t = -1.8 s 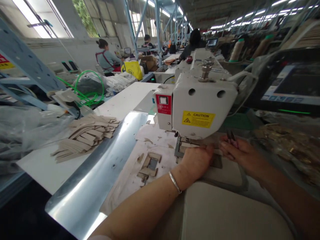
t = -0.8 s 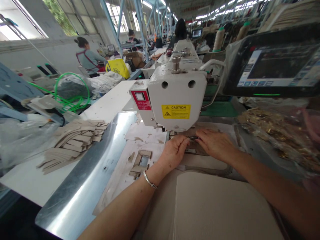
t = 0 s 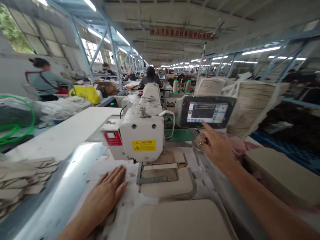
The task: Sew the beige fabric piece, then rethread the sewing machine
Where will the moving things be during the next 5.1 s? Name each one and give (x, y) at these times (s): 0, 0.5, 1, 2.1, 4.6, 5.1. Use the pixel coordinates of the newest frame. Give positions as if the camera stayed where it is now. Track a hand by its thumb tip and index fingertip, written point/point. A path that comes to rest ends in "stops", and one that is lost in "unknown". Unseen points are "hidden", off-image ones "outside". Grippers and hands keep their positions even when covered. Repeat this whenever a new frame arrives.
thread snips with pink handle: (203, 139) (187, 134) (190, 132) hidden hidden hidden
left hand: (125, 184)/(125, 170) (124, 184)/(122, 171) (127, 185)/(124, 170) (139, 186)/(139, 169) unknown
right hand: (204, 141)/(198, 136) (189, 134)/(188, 133) (187, 133)/(188, 131) (188, 174)/(184, 171) (204, 173)/(203, 177) (207, 174)/(205, 175)

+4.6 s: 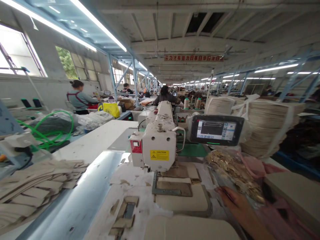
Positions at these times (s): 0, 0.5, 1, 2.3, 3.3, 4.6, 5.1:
thread snips with pink handle: hidden hidden (197, 212) (178, 202) hidden hidden (170, 111)
metal bobbin case: hidden hidden outside (165, 204) (142, 199) stops
right hand: (218, 191)/(217, 196) (221, 193)/(220, 195) (169, 231)/(164, 211) (167, 206)/(166, 205) unknown

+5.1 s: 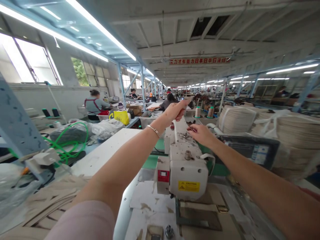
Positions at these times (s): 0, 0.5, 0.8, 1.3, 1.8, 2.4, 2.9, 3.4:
thread snips with pink handle: (191, 129) hidden hidden hidden hidden (212, 135) (213, 142) (219, 147)
left hand: (190, 100)/(180, 110) (185, 102)/(178, 112) (183, 101)/(176, 111) (187, 109)/(178, 119) (205, 112)/(198, 127) (195, 127)/(193, 130) (179, 130)/(178, 132) (184, 129)/(185, 132)
right hand: (189, 131)/(187, 131) (190, 136)/(183, 132) (191, 137)/(184, 133) (194, 134)/(187, 130) (200, 119)/(203, 125) (201, 137)/(199, 139) (205, 144)/(203, 147) (208, 147)/(207, 151)

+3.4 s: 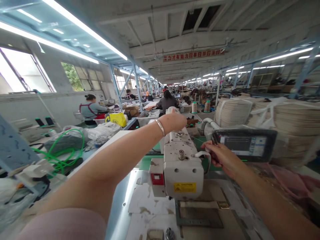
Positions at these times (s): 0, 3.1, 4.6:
thread snips with pink handle: (215, 143) (201, 136) hidden
right hand: (204, 144)/(203, 147) (193, 136)/(194, 140) unknown

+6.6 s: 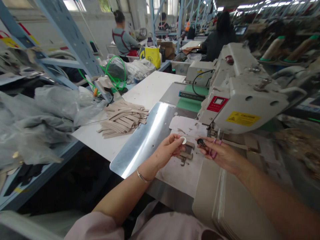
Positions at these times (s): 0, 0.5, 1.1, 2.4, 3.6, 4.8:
thread snips with pink handle: (216, 140) (216, 153) (216, 155) (225, 159) (217, 149) (167, 158)
metal bobbin case: (201, 143) (199, 153) (197, 157) (202, 161) (203, 161) (149, 168)
bobbin wound with pale thread: (183, 141) (194, 151) hidden hidden hidden hidden
left hand: (187, 139)/(183, 142) (200, 155)/(196, 152) (197, 147)/(197, 149) (167, 129)/(165, 135) (207, 168)/(215, 162) (148, 169)/(152, 158)
right hand: (201, 142)/(196, 142) (198, 155)/(191, 149) (198, 157)/(192, 154) (205, 159)/(197, 154) (204, 156)/(204, 163) (153, 169)/(160, 165)

